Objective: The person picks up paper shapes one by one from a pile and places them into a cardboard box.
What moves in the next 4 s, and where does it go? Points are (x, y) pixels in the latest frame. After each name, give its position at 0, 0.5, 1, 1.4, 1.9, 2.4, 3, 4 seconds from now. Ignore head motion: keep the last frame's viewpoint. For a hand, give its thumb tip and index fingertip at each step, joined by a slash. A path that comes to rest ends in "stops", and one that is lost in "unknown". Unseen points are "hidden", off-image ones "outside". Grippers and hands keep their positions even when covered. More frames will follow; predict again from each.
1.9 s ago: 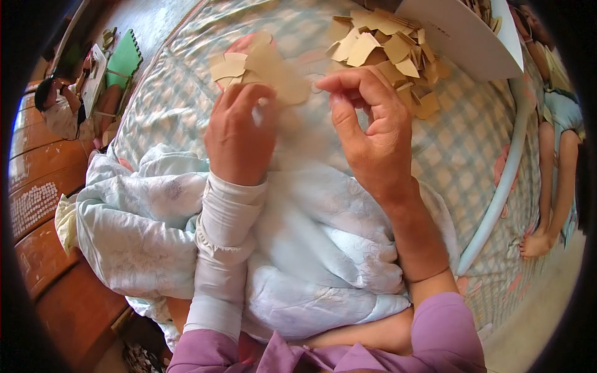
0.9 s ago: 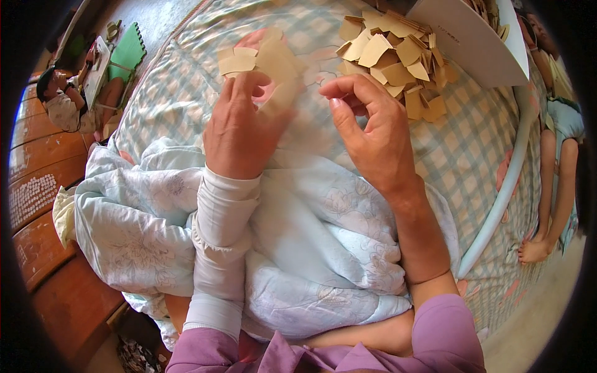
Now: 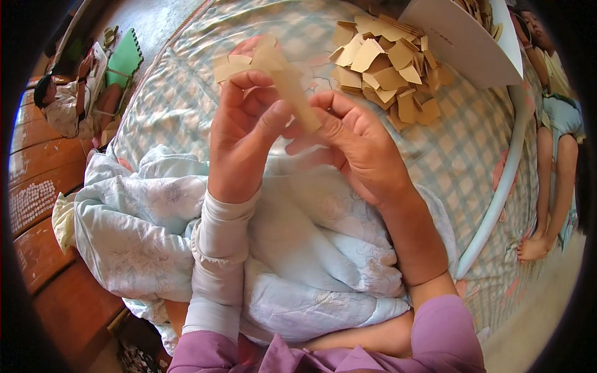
tan paper shape: (297, 98) (281, 90) (288, 79) (292, 76) (296, 80) (295, 88) (303, 83) hidden
left hand: (278, 101)/(270, 78) (290, 122)/(273, 101) (296, 116)/(292, 98) (294, 114)/(294, 110) (294, 115)/(289, 104) (295, 115)/(289, 103) (298, 117)/(290, 101) (268, 114)/(254, 94)
right hand: (309, 112)/(299, 107) (307, 116)/(313, 107) (316, 112)/(315, 101) (311, 116)/(313, 100) (320, 117)/(323, 104) (319, 112)/(321, 102) (318, 114)/(320, 107) (365, 93)/(358, 74)

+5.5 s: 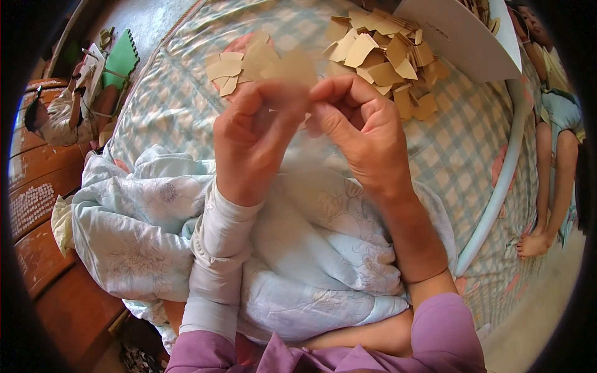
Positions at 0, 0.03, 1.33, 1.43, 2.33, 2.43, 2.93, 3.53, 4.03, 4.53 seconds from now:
tan paper shape: (295, 73) (293, 74) (290, 80) (290, 79) (293, 80) (292, 80) (294, 84) (407, 34) stops
tan paper shape: hidden hidden hidden hidden hidden hidden hidden (296, 89) (290, 73) (295, 77)
left hand: (291, 105)/(292, 93) (296, 107)/(295, 94) (292, 106)/(288, 96) (290, 106)/(286, 98) (288, 108)/(284, 99) (289, 107)/(283, 100) (291, 108)/(286, 98) (296, 120)/(288, 98) (287, 107)/(281, 90) (294, 110)/(290, 93)
right hand: (312, 107)/(310, 95) (315, 107)/(312, 94) (310, 104)/(311, 93) (310, 109)/(313, 96) (316, 105)/(316, 101) (315, 105)/(315, 101) (314, 106)/(317, 98) (408, 63)/(406, 44) (310, 113)/(310, 101) (311, 109)/(311, 93)

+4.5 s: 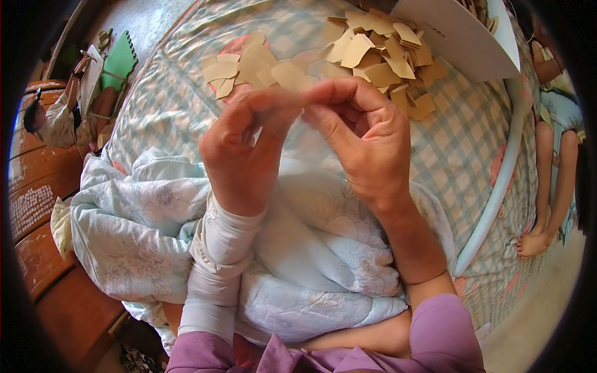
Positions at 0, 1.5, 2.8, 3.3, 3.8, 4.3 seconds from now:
tan paper shape: (291, 77) (290, 69) (287, 97) (286, 102) (409, 32) (409, 32)
left hand: (291, 111)/(287, 93) (289, 114)/(283, 101) (283, 105)/(282, 99) (286, 112)/(287, 106) (265, 113)/(249, 91) (243, 88)/(258, 82)
right hand: (308, 110)/(308, 94) (309, 112)/(310, 98) (318, 105)/(317, 99) (314, 105)/(320, 95) (398, 71)/(394, 44) (305, 110)/(300, 97)

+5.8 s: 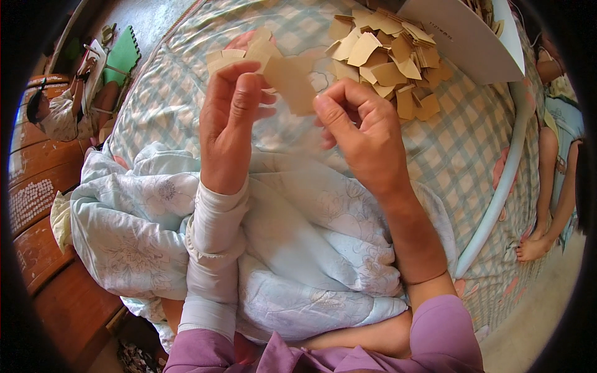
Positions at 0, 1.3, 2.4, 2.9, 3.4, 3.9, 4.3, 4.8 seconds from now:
tan paper shape: (292, 86) (292, 69) (287, 90) (300, 77) (394, 48) (428, 52) stops
tan paper shape: hidden hidden hidden hidden hidden (269, 73) (297, 66) (294, 76)
left hand: (253, 76)/(253, 66) (293, 105)/(287, 91) (286, 107)/(283, 98) (296, 105)/(288, 93) (243, 83)/(238, 68) (265, 93)/(267, 83) (299, 109)/(301, 90) (294, 108)/(292, 89)
right hand: (320, 96)/(319, 109) (317, 100)/(313, 90) (318, 106)/(322, 97) (316, 104)/(321, 89) (399, 67)/(399, 55) (314, 115)/(307, 104) (325, 102)/(321, 93) (313, 106)/(313, 89)

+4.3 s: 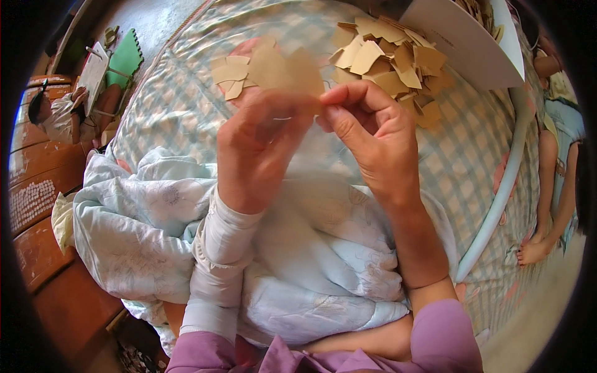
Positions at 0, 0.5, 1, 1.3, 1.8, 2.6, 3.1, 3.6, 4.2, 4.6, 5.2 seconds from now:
tan paper shape: (302, 75) (299, 84) (295, 78) (295, 83) (297, 81) (298, 85) (302, 82) (403, 64) hidden hidden hidden
tan paper shape: hidden hidden hidden hidden hidden hidden hidden hidden (286, 83) (305, 77) (302, 84)
left hand: (304, 117)/(306, 98) (299, 116)/(298, 97) (300, 117)/(297, 109) (295, 115)/(290, 105) (297, 115)/(290, 100) (295, 116)/(288, 101) (301, 115)/(295, 105) (275, 94)/(270, 80) (285, 98)/(280, 83) (301, 114)/(302, 100) (297, 113)/(295, 99)
right hand: (330, 110)/(326, 101) (318, 114)/(318, 97) (318, 115)/(317, 101) (317, 115)/(320, 102) (324, 111)/(326, 104) (321, 111)/(321, 106) (323, 110)/(327, 101) (416, 71)/(418, 61) (320, 116)/(320, 103) (320, 113)/(320, 101) (328, 109)/(328, 101)

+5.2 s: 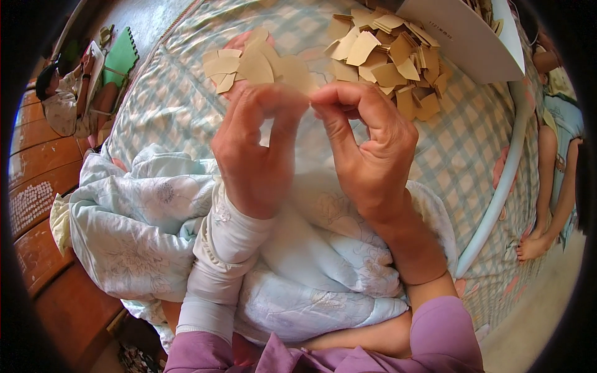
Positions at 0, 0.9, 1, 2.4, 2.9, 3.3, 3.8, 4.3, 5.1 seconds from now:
tan paper shape: (295, 76) (298, 78) (300, 78) (358, 67) (414, 39) stops
tan paper shape: hidden hidden hidden hidden (254, 69) (297, 103) (297, 70) stops
left hand: (291, 106)/(288, 92) (295, 105)/(292, 90) (297, 104)/(293, 90) (250, 86)/(242, 72) (247, 89)/(244, 75) (280, 88)/(275, 65) (293, 106)/(291, 88) (293, 107)/(289, 97) (293, 108)/(288, 95)
right hand: (323, 102)/(323, 93) (322, 100)/(322, 90) (322, 100)/(322, 90) (367, 77)/(369, 65) (361, 84)/(349, 65) (308, 123)/(306, 108) (312, 108)/(313, 88) (322, 103)/(322, 93) (317, 103)/(319, 93)

